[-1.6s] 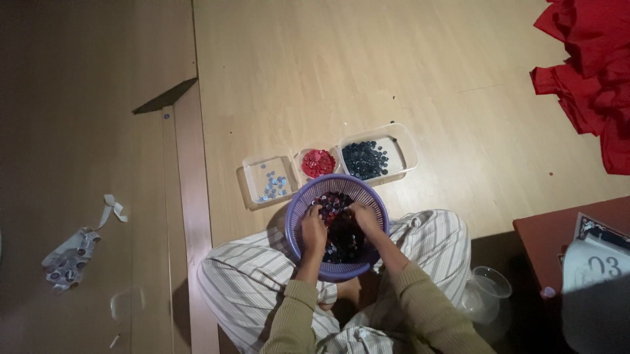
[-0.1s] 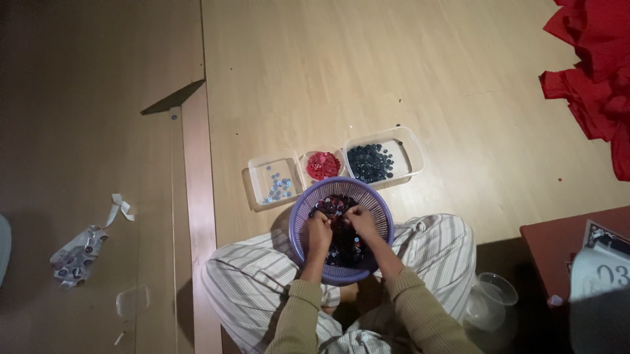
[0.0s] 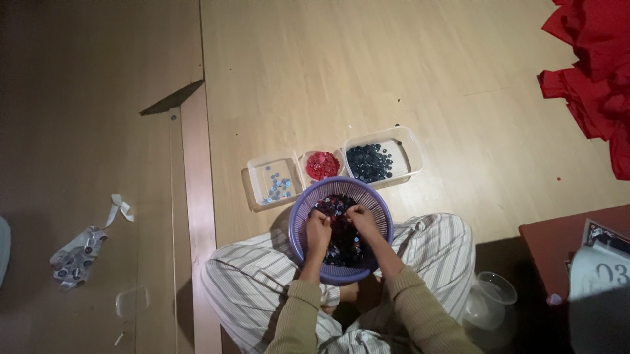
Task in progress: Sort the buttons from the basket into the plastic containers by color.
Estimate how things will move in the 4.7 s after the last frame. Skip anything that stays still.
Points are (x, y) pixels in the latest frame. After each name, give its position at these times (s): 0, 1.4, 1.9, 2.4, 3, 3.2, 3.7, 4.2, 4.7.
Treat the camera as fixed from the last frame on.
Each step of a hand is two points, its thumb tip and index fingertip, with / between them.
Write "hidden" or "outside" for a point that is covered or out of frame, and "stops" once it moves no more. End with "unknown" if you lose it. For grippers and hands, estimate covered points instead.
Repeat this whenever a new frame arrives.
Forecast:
left hand: (327, 218)/(325, 218) (322, 211)/(323, 211) (324, 210)/(323, 211) (317, 208)/(324, 208) (334, 222)/(330, 220) (331, 225)/(329, 222) (333, 215)/(330, 214) (329, 209)/(332, 211) (335, 215)/(338, 214)
right hand: (347, 211)/(348, 210) (342, 212)/(337, 207) (344, 203)/(344, 197) (333, 230)/(338, 222) (348, 213)/(342, 211) (344, 211)/(340, 211) (347, 206)/(346, 206) (351, 200)/(354, 212) (338, 213)/(338, 208)

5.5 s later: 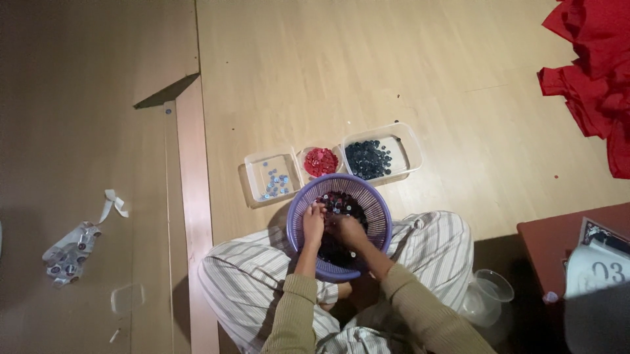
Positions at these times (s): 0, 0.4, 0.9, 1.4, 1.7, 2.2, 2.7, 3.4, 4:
left hand: (314, 203)/(325, 206) (319, 206)/(326, 207) (338, 210)/(334, 207) (331, 204)/(331, 209) (329, 201)/(333, 206) (324, 204)/(326, 208) (332, 210)/(320, 204) (324, 212)/(323, 218) (330, 226)/(322, 224)
right hand: (328, 228)/(327, 223) (333, 223)/(336, 222) (340, 206)/(339, 204) (337, 206)/(336, 207) (340, 200)/(338, 207) (348, 198)/(344, 204) (346, 195)/(346, 206) (335, 221)/(340, 224) (336, 222)/(333, 219)

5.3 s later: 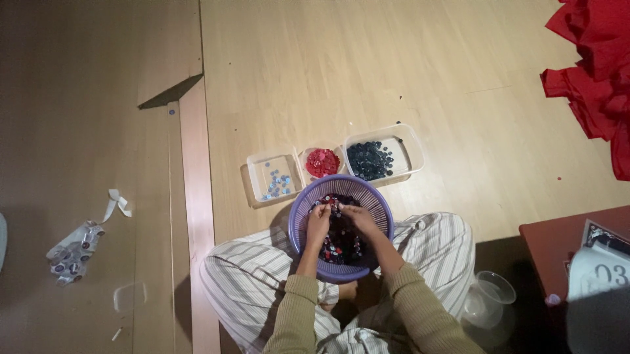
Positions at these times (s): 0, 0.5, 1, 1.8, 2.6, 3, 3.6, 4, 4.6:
left hand: (329, 205)/(330, 207) (323, 202)/(328, 205) (324, 204)/(329, 203) (321, 199)/(321, 208) (324, 199)/(329, 208) (349, 211)/(344, 203) (349, 209)/(346, 203) (338, 203)/(336, 201) (331, 218)/(327, 219)
right hand: (340, 206)/(338, 205) (345, 202)/(347, 204) (351, 199)/(348, 208) (339, 202)/(345, 211) (340, 211)/(340, 212) (347, 205)/(345, 204) (345, 206)/(344, 207) (341, 205)/(338, 207) (344, 218)/(348, 217)

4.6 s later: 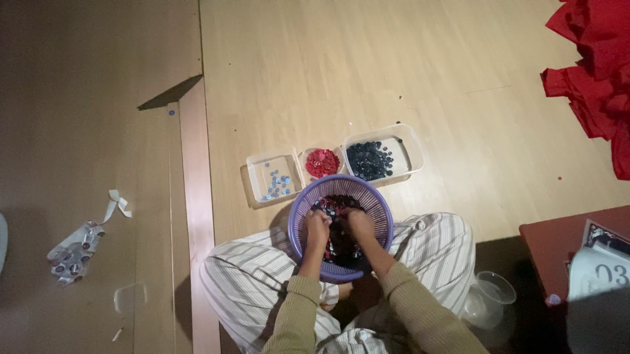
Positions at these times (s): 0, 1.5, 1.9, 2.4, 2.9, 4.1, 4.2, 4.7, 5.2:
purple plastic basket: (341, 228) (341, 228) (341, 228) (339, 249) (344, 246) (336, 223) stops
left hand: (330, 218)/(326, 219) (343, 240)/(343, 239) (370, 240)/(365, 246) (334, 177)/(335, 183) (319, 171)/(315, 162) (334, 216)/(330, 208) (335, 216)/(332, 213) (337, 213)/(337, 214) (321, 198)/(325, 192)
right hand: (343, 218)/(346, 217) (336, 162)/(333, 163) (334, 153)/(330, 160) (345, 213)/(351, 192) (337, 213)/(344, 188) (339, 210)/(343, 205) (339, 210)/(342, 210) (348, 207)/(348, 207) (326, 213)/(325, 205)

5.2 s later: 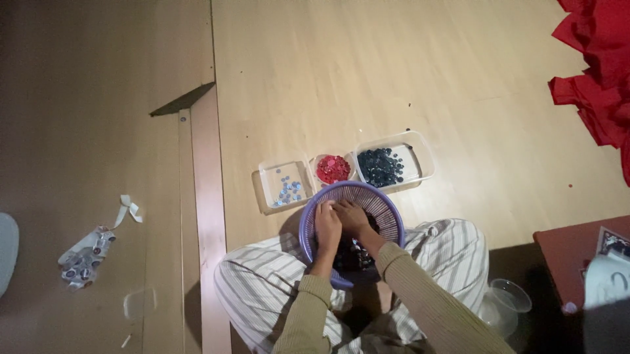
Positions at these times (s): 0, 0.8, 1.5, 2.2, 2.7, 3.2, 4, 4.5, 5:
left hand: (329, 206)/(333, 200) (333, 212)/(338, 213) (325, 218)/(326, 215) (337, 222)/(334, 225) (331, 213)/(337, 211) (327, 218)/(328, 215) (338, 225)/(332, 228) (339, 223)/(336, 224) (331, 215)/(333, 212)
right hand: (333, 220)/(331, 213) (346, 213)/(348, 216) (355, 211)/(356, 217) (354, 219)/(352, 217) (356, 214)/(346, 209) (347, 220)/(349, 219) (351, 212)/(351, 212) (346, 227)/(347, 225) (353, 213)/(347, 213)

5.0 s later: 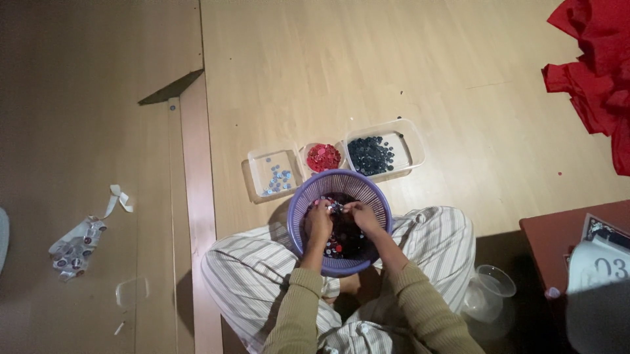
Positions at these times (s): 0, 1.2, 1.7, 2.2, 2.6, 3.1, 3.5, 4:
right hand: (351, 207)/(345, 206) (350, 206)/(344, 202) (342, 208)/(341, 206) (340, 221)/(342, 214) (336, 216)/(338, 212) (349, 205)/(343, 206) (342, 207)/(343, 207) (338, 217)/(340, 215)

